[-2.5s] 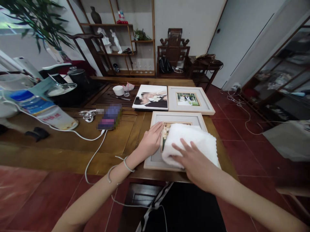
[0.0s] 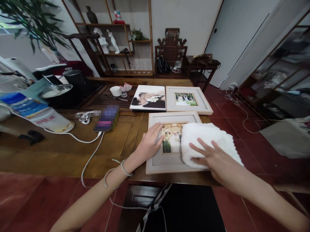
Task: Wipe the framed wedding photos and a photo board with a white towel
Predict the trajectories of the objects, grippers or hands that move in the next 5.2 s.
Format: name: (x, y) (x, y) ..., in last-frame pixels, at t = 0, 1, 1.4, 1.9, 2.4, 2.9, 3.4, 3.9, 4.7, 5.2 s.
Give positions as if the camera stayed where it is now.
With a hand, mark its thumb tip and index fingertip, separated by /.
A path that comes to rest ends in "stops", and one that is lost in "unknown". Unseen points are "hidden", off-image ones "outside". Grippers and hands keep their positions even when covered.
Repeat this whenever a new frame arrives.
white towel: (208, 146) (177, 116) (210, 107) (196, 125) (200, 140) (196, 124) (199, 134) (196, 125) (195, 117) (192, 152)
right hand: (214, 166)/(187, 160) (179, 127)/(167, 119) (218, 115)/(209, 105) (198, 139)/(183, 129) (204, 159)/(186, 145) (199, 140)/(183, 130) (204, 158)/(185, 143) (197, 140)/(181, 129) (195, 132)/(181, 123) (198, 174)/(173, 161)

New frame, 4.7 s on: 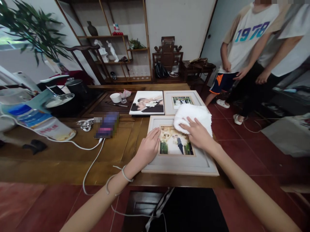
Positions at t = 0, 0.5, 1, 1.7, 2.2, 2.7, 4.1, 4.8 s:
white towel: (193, 120) (191, 154) (191, 123) (192, 124) (191, 156) (188, 120) (189, 164) (173, 120)
left hand: (159, 139)/(163, 130) (159, 139)/(162, 130) (159, 138)/(162, 130) (159, 139)/(162, 130) (160, 138)/(162, 130) (159, 138)/(162, 130) (158, 139)/(162, 130) (154, 133)/(154, 122)
right hand: (193, 134)/(180, 126) (197, 176)/(173, 164) (192, 137)/(178, 129) (192, 138)/(177, 129) (201, 171)/(174, 160) (191, 127)/(176, 123) (191, 186)/(165, 176) (170, 133)/(159, 128)

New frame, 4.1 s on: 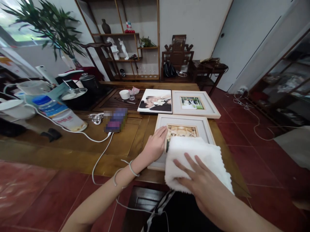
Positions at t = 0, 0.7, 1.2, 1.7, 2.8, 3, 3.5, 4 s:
white towel: (196, 166) (181, 120) (209, 151) (194, 107) (219, 161) (211, 134) (202, 141) (194, 133)
left hand: (164, 138)/(169, 129) (161, 131)/(161, 120) (166, 136)/(169, 130) stops
right hand: (197, 188)/(171, 176) (177, 133)/(166, 127) (213, 174)/(188, 166) (198, 125)/(186, 115) (231, 183)/(200, 168) (217, 150)/(198, 135) (202, 159)/(183, 147) (194, 149)/(177, 137)

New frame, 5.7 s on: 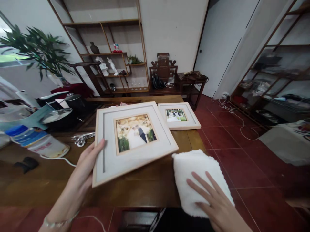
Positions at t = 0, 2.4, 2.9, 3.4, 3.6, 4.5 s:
white towel: (200, 182) (196, 178) (197, 180) (215, 165) (214, 163) (194, 170)
white photo board with couple portrait: hidden (143, 115) (133, 117) (123, 167) (137, 177) (147, 167)
right hand: (207, 208)/(199, 213) (203, 204)/(193, 198) (205, 208)/(193, 208) (218, 167)/(218, 164) (225, 153)/(211, 156) (203, 162)/(199, 157)

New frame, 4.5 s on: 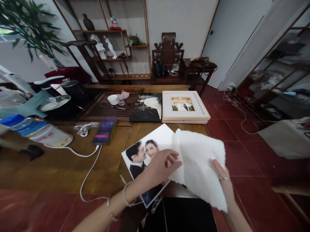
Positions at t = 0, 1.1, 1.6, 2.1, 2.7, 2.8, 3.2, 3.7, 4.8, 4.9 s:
white towel: (200, 166) (195, 167) (200, 164) (210, 163) (254, 132) (239, 127) (192, 157) (195, 149) (191, 141) (190, 139)
white photo board with couple portrait: (153, 161) (153, 161) (153, 161) (153, 161) (156, 161) (157, 160) (155, 158) (166, 156) (165, 150) (165, 150)
left hand: (181, 164)/(180, 158) (186, 165)/(180, 156) (188, 145)/(186, 147) (189, 142)/(183, 136) (153, 156)/(148, 144) (152, 160)/(145, 147) (152, 158)/(150, 141) (154, 151)/(153, 139) (154, 155)/(153, 142) (153, 154)/(153, 142)
right hand: (211, 160)/(206, 153) (206, 159)/(206, 151) (209, 165)/(211, 157) (230, 153)/(232, 137) (225, 144)/(235, 138) (213, 151)/(212, 149) (196, 177)/(191, 183) (194, 164)/(185, 163) (185, 153)/(179, 151) (184, 150)/(179, 148)

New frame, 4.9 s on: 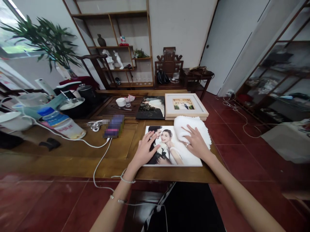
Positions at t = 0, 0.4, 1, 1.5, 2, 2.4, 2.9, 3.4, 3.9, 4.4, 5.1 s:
white towel: (192, 132) (197, 160) (191, 138) (190, 141) (188, 130) (188, 130) (188, 140) (189, 144) (187, 128) (189, 167) (182, 154)
right hand: (187, 141)/(181, 140) (198, 178)/(190, 178) (187, 149)/(182, 148) (190, 155)/(183, 154) (184, 140)/(179, 137) (184, 142)/(179, 141) (188, 153)/(182, 152) (188, 159)/(184, 161) (184, 139)/(180, 139) (192, 189)/(189, 192) (177, 173)/(173, 172)

